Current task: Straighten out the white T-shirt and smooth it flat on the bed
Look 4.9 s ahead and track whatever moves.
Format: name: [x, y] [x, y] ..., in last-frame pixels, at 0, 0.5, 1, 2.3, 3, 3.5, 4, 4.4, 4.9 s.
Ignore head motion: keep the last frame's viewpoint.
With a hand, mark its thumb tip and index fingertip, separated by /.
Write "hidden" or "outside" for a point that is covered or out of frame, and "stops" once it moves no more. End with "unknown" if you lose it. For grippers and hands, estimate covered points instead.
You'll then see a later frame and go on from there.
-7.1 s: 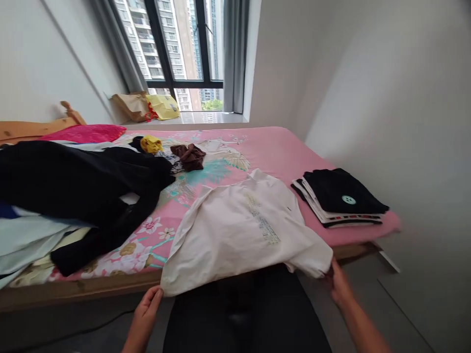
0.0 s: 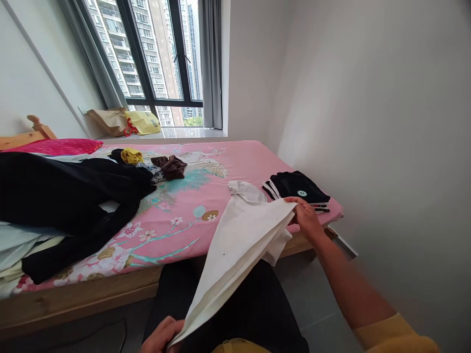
white printed T-shirt: [239, 240] [228, 239] [203, 244] [218, 232] [226, 231] [231, 232] [235, 234] [242, 229] [227, 236]
right hand: [295, 207]/[287, 201] [256, 183]/[252, 177] [197, 189]/[201, 195] [224, 164]/[234, 174] [245, 180]/[240, 181] [246, 178]/[245, 180] [249, 177]/[247, 174] [259, 177]/[256, 175] [268, 173]/[269, 172]

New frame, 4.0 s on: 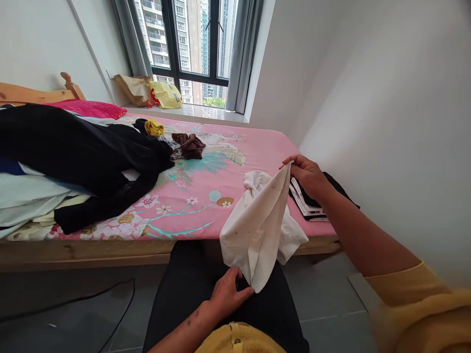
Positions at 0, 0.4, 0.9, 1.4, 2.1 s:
white printed T-shirt: [259, 226] [262, 221] [251, 227] [255, 206] [246, 212]
left hand: [250, 289]/[243, 280] [230, 281]/[234, 280] [173, 256]/[172, 258] [174, 224]/[178, 222] [186, 266]/[192, 269]
right hand: [287, 167]/[284, 163] [296, 169]/[292, 166] [308, 167]/[308, 165] [350, 127]/[351, 125] [275, 132]/[274, 129]

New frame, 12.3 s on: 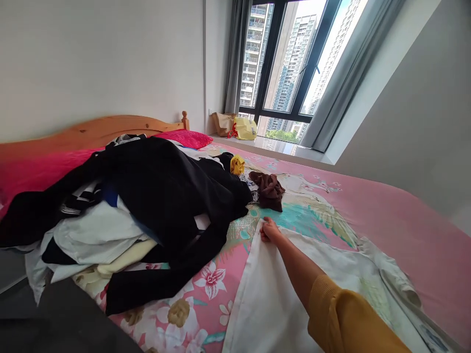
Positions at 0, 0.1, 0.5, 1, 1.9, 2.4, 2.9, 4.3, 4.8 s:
white printed T-shirt: [324, 279] [323, 277] [316, 306] [332, 326] [332, 326] [332, 326] [329, 309] [326, 308] [311, 300]
right hand: [262, 221]/[262, 218] [261, 222]/[261, 220] [266, 207]/[265, 206] [271, 243]/[269, 235] outside/[341, 338] outside outside outside outside

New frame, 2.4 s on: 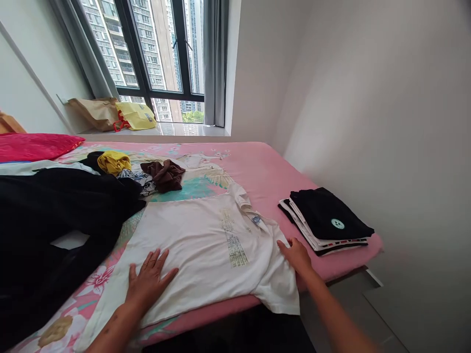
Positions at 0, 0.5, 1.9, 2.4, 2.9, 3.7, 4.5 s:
white printed T-shirt: [206, 250] [207, 243] [210, 244] [210, 245] [210, 245] [210, 245] [214, 238]
right hand: [281, 240]/[287, 240] [294, 248]/[296, 255] [302, 268]/[298, 268] [276, 228]/[272, 221] [267, 218]/[268, 211] [238, 208]/[237, 201] [242, 199]/[244, 194]

